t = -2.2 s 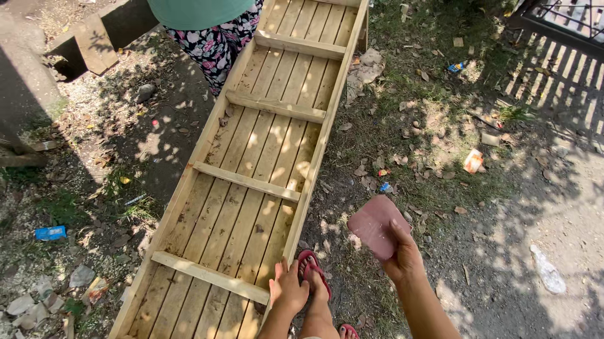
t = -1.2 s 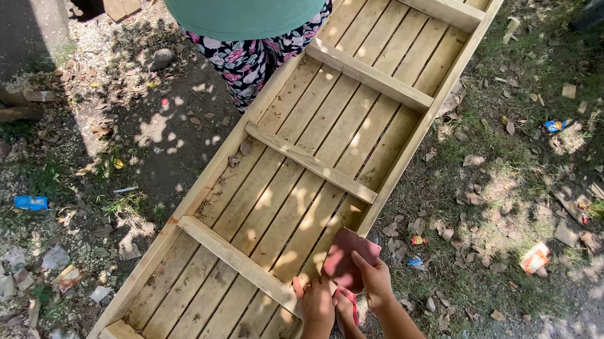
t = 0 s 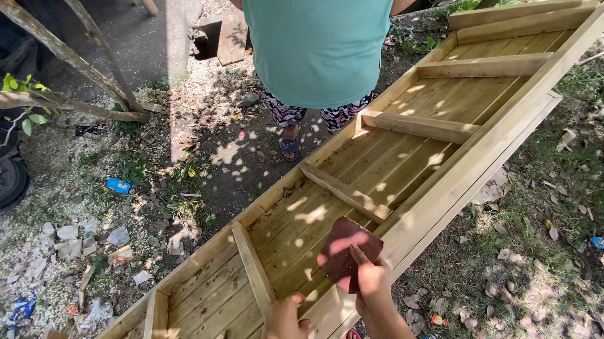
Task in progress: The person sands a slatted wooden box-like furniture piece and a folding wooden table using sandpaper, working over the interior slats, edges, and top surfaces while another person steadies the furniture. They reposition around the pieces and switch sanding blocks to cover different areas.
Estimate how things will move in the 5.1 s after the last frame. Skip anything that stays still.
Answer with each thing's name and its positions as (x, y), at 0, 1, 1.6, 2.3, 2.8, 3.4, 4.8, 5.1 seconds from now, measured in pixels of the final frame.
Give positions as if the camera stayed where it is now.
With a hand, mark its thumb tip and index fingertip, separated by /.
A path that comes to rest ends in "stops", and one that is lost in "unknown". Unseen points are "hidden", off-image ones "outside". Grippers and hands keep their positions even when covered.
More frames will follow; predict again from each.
reddish-brown sandpaper with printed beige backing: (349, 252) (361, 237) (364, 258) (218, 180) (272, 224) (292, 240) (190, 141) (281, 75)
hinged slatted wooden tabletop leaf: (363, 202) (259, 179) (244, 171) (244, 152) (241, 161) (248, 158) (234, 148) (228, 145)
left hand: (312, 326)/(303, 295) (228, 214)/(191, 194) (208, 185)/(172, 164) (204, 183)/(172, 160) (197, 168)/(164, 140) (194, 166)/(158, 137) (193, 175)/(165, 156) (199, 175)/(165, 158)
right hand: (355, 248)/(351, 246) (369, 231)/(364, 234) (373, 255)/(369, 253) (219, 169)/(220, 173) (277, 214)/(279, 216) (297, 231)/(295, 234) (186, 156)/(187, 140) (253, 92)/(259, 83)

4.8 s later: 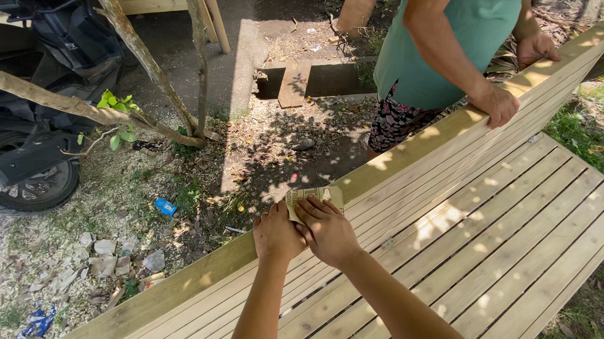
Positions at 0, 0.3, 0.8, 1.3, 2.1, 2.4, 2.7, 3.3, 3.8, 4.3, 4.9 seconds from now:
reddish-brown sandpaper with printed beige backing: (314, 201) (415, 154) (435, 153) (372, 168) (387, 164) (339, 189) (379, 169) (382, 169) (377, 169) (324, 194) (321, 192)
hinged slatted wooden tabletop leaf: (359, 217) (357, 214) (356, 217) (352, 213) (351, 216) (327, 225) (343, 221) (344, 224) (344, 222) (367, 207) (361, 210)
left hand: (312, 236)/(283, 210) (321, 238)/(285, 213) (324, 240)/(288, 214) (315, 231)/(279, 206) (318, 235)/(278, 213) (317, 237)/(279, 211) (316, 238)/(278, 214) (319, 238)/(280, 213) (319, 239)/(281, 217) (307, 234)/(276, 213) (308, 233)/(278, 213)
right hand: (310, 216)/(310, 199) (383, 164)/(382, 154) (405, 161)/(405, 155) (363, 182)/(357, 170) (361, 179)/(361, 163) (333, 207)/(325, 190) (356, 179)/(355, 165) (361, 178)/(360, 165) (362, 184)/(355, 167) (318, 209)/(310, 194) (307, 206)/(305, 189)

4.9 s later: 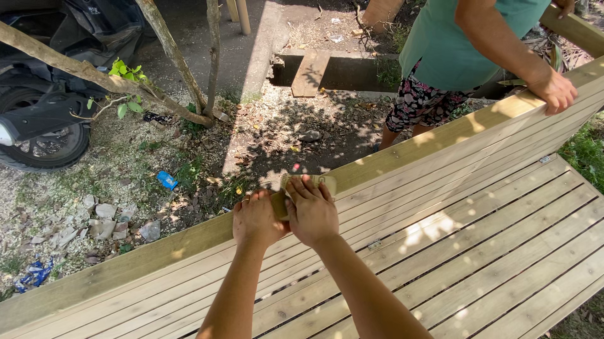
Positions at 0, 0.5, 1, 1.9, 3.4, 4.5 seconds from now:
reddish-brown sandpaper with printed beige backing: (310, 186) (369, 168) (326, 180) (332, 237) (318, 237) (300, 325)
hinged slatted wooden tabletop leaf: (349, 209) (331, 216) (308, 224) (327, 205) (335, 200) (335, 200)
left hand: (292, 225)/(265, 201) (303, 226)/(264, 196) (293, 203)/(258, 180) (270, 155)/(252, 163) (293, 261)/(278, 247) outside/(258, 331)
right hand: (294, 198)/(295, 181) (347, 177)/(345, 161) (319, 194)/(315, 179) (331, 240)/(330, 237) (320, 252)/(319, 236) outside/(296, 317)

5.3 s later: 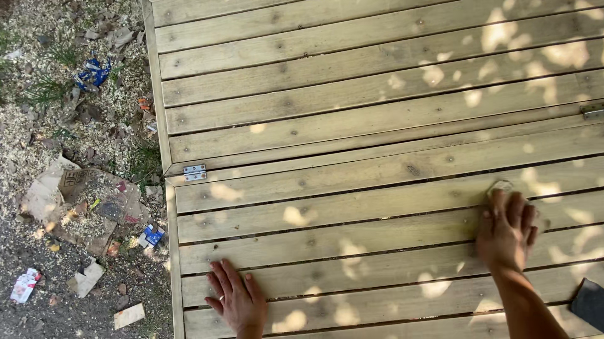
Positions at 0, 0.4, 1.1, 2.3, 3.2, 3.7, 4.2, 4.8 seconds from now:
reddish-brown sandpaper with printed beige backing: (508, 201) (234, 233) (231, 201) (270, 224) (277, 269) (284, 273) (218, 333) (435, 326)
left hand: (250, 270)/(222, 256) (246, 276)/(219, 262) (250, 276)/(225, 259) (214, 298)/(186, 289) (200, 297)/(195, 282) (188, 303)/(182, 289) (179, 302)/(169, 286) (329, 303)/(332, 279)
right hand: (466, 209)/(477, 184) (238, 256)/(231, 236) (236, 222)/(227, 204) (250, 253)/(250, 229) (261, 292)/(248, 271) (274, 300)/(262, 275) outside (403, 332)/(417, 304)

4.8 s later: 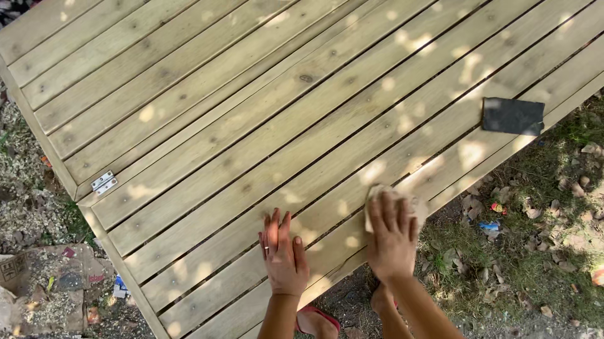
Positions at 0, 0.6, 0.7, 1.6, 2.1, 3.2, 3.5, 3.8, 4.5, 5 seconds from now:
reddish-brown sandpaper with printed beige backing: (394, 207) (412, 193) (429, 183) outside (597, 93) (539, 120) (568, 108) (560, 108) (598, 84) outside
black sandpaper sheet: (512, 116) (512, 116) (512, 116) (393, 77) (489, 62) (459, 74) stops
left hand: (295, 237)/(288, 215) (417, 156)/(428, 135) (451, 146)/(464, 121) (381, 83)/(374, 91) (492, 68)/(486, 39) (516, 93)/(527, 76) (517, 96)/(525, 79) (519, 97)/(527, 81) (517, 96)/(527, 80) (521, 94)/(533, 77)
right hand: (372, 227)/(373, 198) (384, 220)/(385, 203) (380, 245)/(373, 227) (567, 88)/(579, 69) (561, 106)/(565, 87) (563, 125)/(553, 121) (582, 95)/(565, 92) (571, 96)/(552, 94) outside/(590, 76) outside

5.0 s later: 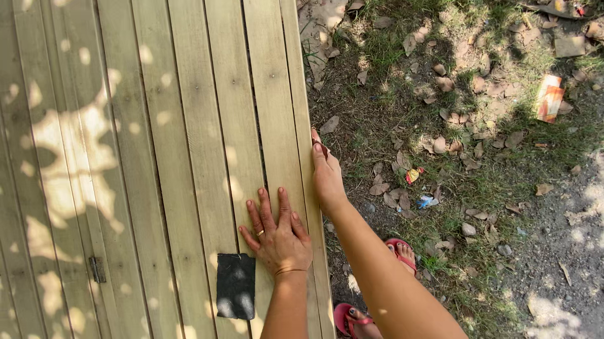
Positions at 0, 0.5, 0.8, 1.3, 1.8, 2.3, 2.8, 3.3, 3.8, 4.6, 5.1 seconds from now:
left hand: (292, 213)/(282, 188) (293, 212)/(282, 186) (294, 215)/(281, 188) (293, 220)/(280, 193) (292, 210)/(277, 182) (285, 4)/outside (283, 16)/outside (281, 13)/outside (282, 7)/outside (281, 18)/outside (281, 20)/outside
right hand: (316, 144)/(309, 129) (305, 131)/(309, 112) (319, 262)/(325, 229) (316, 154)/(313, 140) (301, 42)/(299, 39) (297, 7)/(292, 8) (340, 55)/(346, 58) (337, 37)/(339, 23) outside outside (292, 1)/(296, 9)

